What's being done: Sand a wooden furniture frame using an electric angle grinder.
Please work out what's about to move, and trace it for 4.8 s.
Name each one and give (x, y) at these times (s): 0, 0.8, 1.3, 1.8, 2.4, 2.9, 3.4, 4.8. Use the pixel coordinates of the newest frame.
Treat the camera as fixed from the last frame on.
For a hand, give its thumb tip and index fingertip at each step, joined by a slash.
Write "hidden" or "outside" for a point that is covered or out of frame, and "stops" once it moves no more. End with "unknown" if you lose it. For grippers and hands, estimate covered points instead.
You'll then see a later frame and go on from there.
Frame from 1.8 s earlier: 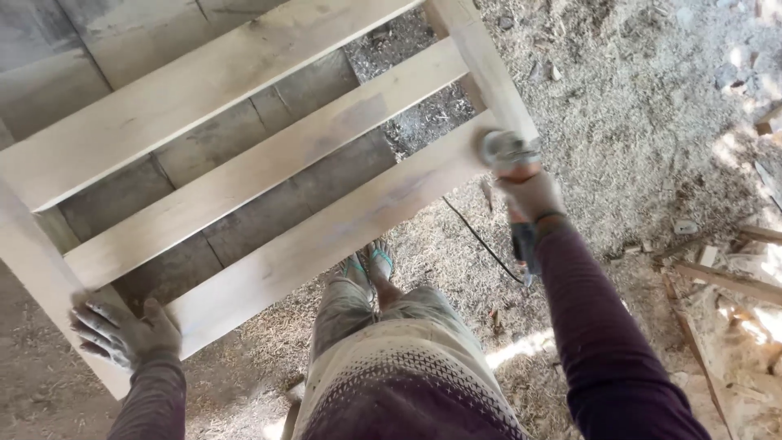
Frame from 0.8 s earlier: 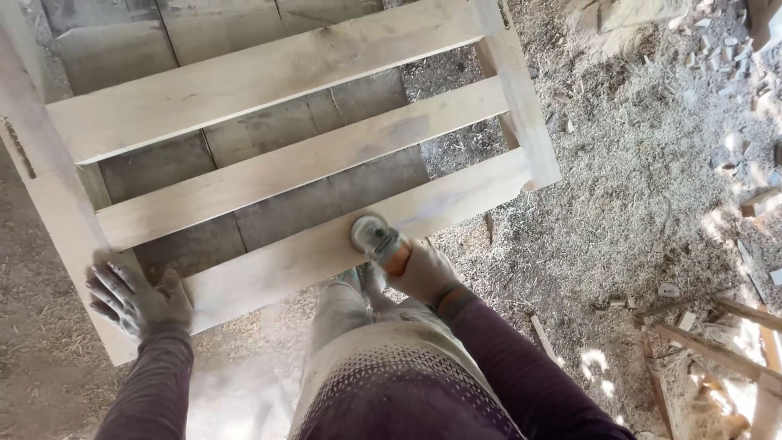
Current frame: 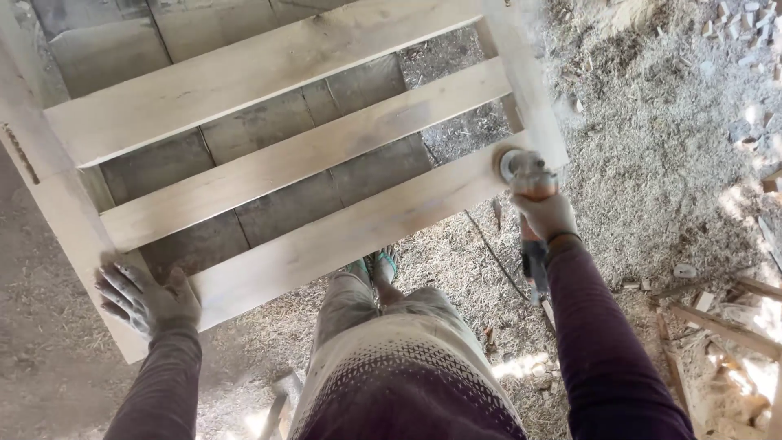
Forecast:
orange and gray angle grinder: (534, 193) (389, 275) (500, 228) (397, 268) (245, 313) (366, 252) (349, 280) (563, 169)
left hand: (175, 263)/(110, 260) (175, 265)/(109, 261) (171, 265)/(109, 262) (179, 264)/(115, 260) (142, 302)/(137, 273) (147, 307)/(129, 278) (154, 305)/(128, 272) (265, 252)/(240, 222)
right hand: (514, 201)/(523, 196) (387, 285)/(398, 266) (481, 241)/(493, 231) (383, 284)/(395, 272) (248, 335)/(261, 309) (348, 271)/(362, 249) (332, 292)/(342, 279) (541, 173)/(555, 171)

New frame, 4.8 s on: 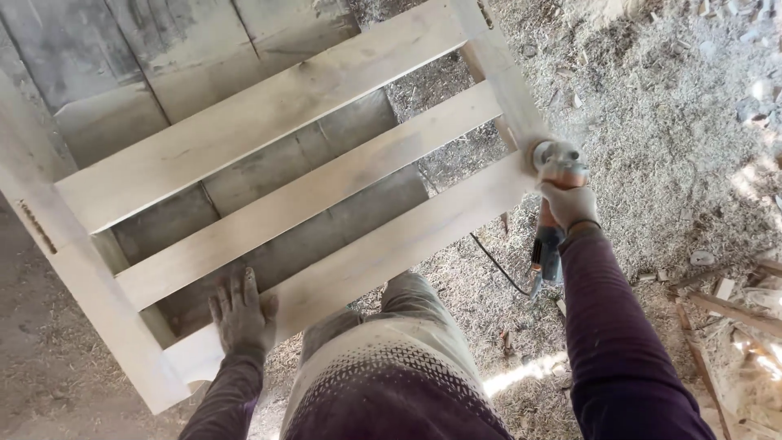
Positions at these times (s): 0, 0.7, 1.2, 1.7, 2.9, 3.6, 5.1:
orange and gray angle grinder: (561, 186) (378, 234) (179, 301) (187, 291) (323, 227) (212, 289) (408, 211)
left hand: (274, 294)/(247, 267) (313, 294)/(285, 272) (253, 311)/(208, 305) (245, 324)/(205, 295) (372, 287)/(346, 242) (261, 329)/(228, 296) (425, 224)/(447, 216)
right hand: (539, 192)/(553, 187) (366, 256)/(381, 232) (164, 327)/(196, 291) (167, 314)/(199, 283) (302, 240)/(333, 218) (198, 308)/(228, 276) (389, 226)/(415, 215)

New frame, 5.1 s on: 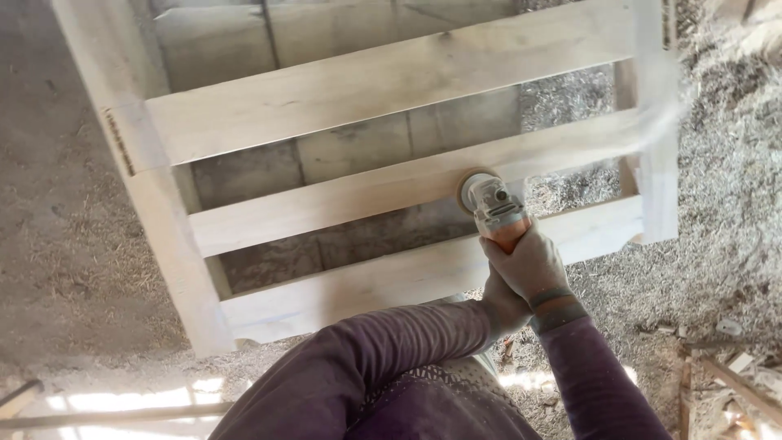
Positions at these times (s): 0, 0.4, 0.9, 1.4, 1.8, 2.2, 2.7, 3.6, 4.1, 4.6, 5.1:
orange and gray angle grinder: (507, 232) (563, 212) (665, 187) (586, 194) (494, 219) (400, 222) (552, 210) (615, 151) (512, 186) (384, 219) (563, 212)
left hand: (526, 254)/(546, 248) (584, 234)/(597, 232) (658, 264)/(632, 227) (592, 272)/(568, 230) (515, 291)/(491, 233) (469, 271)/(472, 249) (600, 261)/(591, 233) (619, 238)/(593, 198) (541, 262)/(506, 214) (495, 268)/(468, 219) (604, 275)/(583, 233)
right hand: (484, 243)/(512, 238) (544, 220)/(571, 204) (643, 183)/(653, 188) (568, 195)/(580, 184) (471, 221)/(498, 213) (390, 235)/(419, 217) (532, 214)/(563, 205) (596, 156)/(606, 155) (487, 191)/(507, 186) (376, 232)/(403, 210) (537, 217)/(563, 202)

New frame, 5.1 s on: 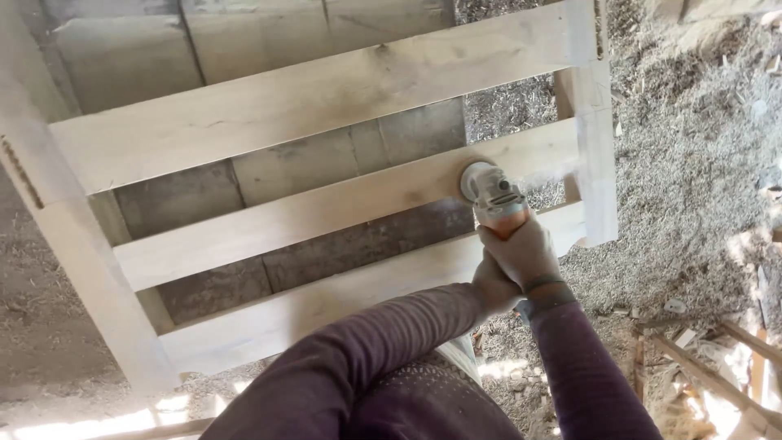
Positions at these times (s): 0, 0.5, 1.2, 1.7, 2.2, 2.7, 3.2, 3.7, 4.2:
orange and gray angle grinder: (506, 222) (547, 186) (297, 244) (283, 270) (345, 219) (116, 203) (203, 167) (126, 206) (242, 180)
left hand: (545, 284)/(526, 241) (552, 269)/(535, 238) (360, 287)/(323, 245) (356, 291)/(354, 268) (403, 284)/(356, 235) (198, 226)/(148, 219) (277, 204)/(231, 191) (212, 216)/(154, 214) (322, 207)/(251, 188)
right hand: (480, 230)/(506, 213) (522, 185)/(537, 178) (274, 261)/(305, 235) (259, 292)/(283, 261) (318, 240)/(342, 210) (110, 226)/(147, 188) (191, 187)/(228, 156) (121, 230)/(148, 192) (231, 204)/(260, 170)

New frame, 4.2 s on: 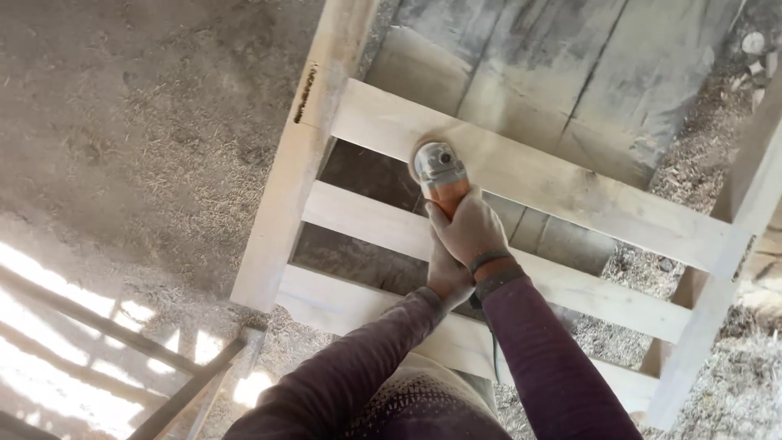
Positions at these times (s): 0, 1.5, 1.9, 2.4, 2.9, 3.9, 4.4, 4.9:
orange and gray angle grinder: (450, 196) (343, 143) (411, 162) (524, 201) (465, 154) (472, 161) (580, 215) (674, 259)
left hand: (496, 254)/(450, 205) (381, 201)/(350, 169) (439, 225)/(406, 190) (527, 274)/(499, 221) (474, 231)/(446, 184) (505, 225)/(465, 186) (604, 279)/(565, 236) (701, 327)/(661, 278)
right hand: (431, 207)/(464, 197) (322, 148)/(358, 143) (392, 169)/(424, 165) (507, 199)/(522, 211) (442, 153)/(466, 158) (451, 167)/(483, 168) (559, 216)/(583, 224) (654, 257)/(669, 266)

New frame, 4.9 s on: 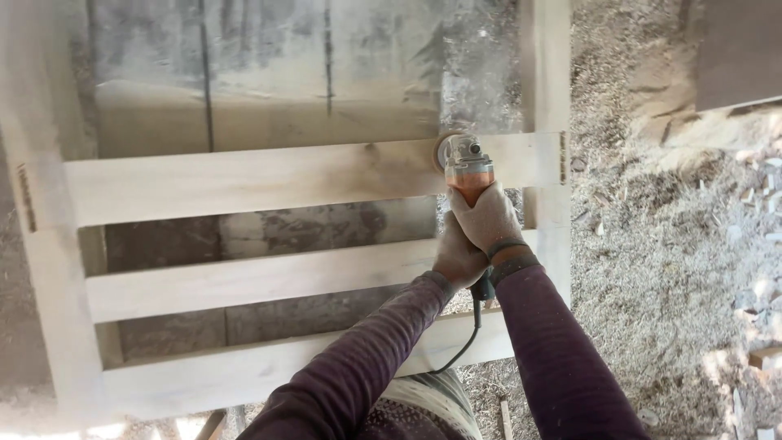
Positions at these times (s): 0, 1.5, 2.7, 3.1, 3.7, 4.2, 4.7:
orange and gray angle grinder: (472, 187) (354, 176) (457, 208) (525, 201) (524, 198) (430, 203) (300, 219)
left hand: (509, 246)/(468, 211) (390, 234)/(354, 204) (508, 257)/(457, 214) (553, 262)/(510, 225) (536, 266)/(501, 228) (457, 263)/(419, 230) (350, 261)/(320, 233)
right hand: (452, 193)/(481, 193) (333, 185)/(367, 175) (438, 219)/(461, 211) (503, 204)/(513, 203) (504, 199)/(503, 201) (410, 207)/(424, 196) (283, 237)/(314, 213)

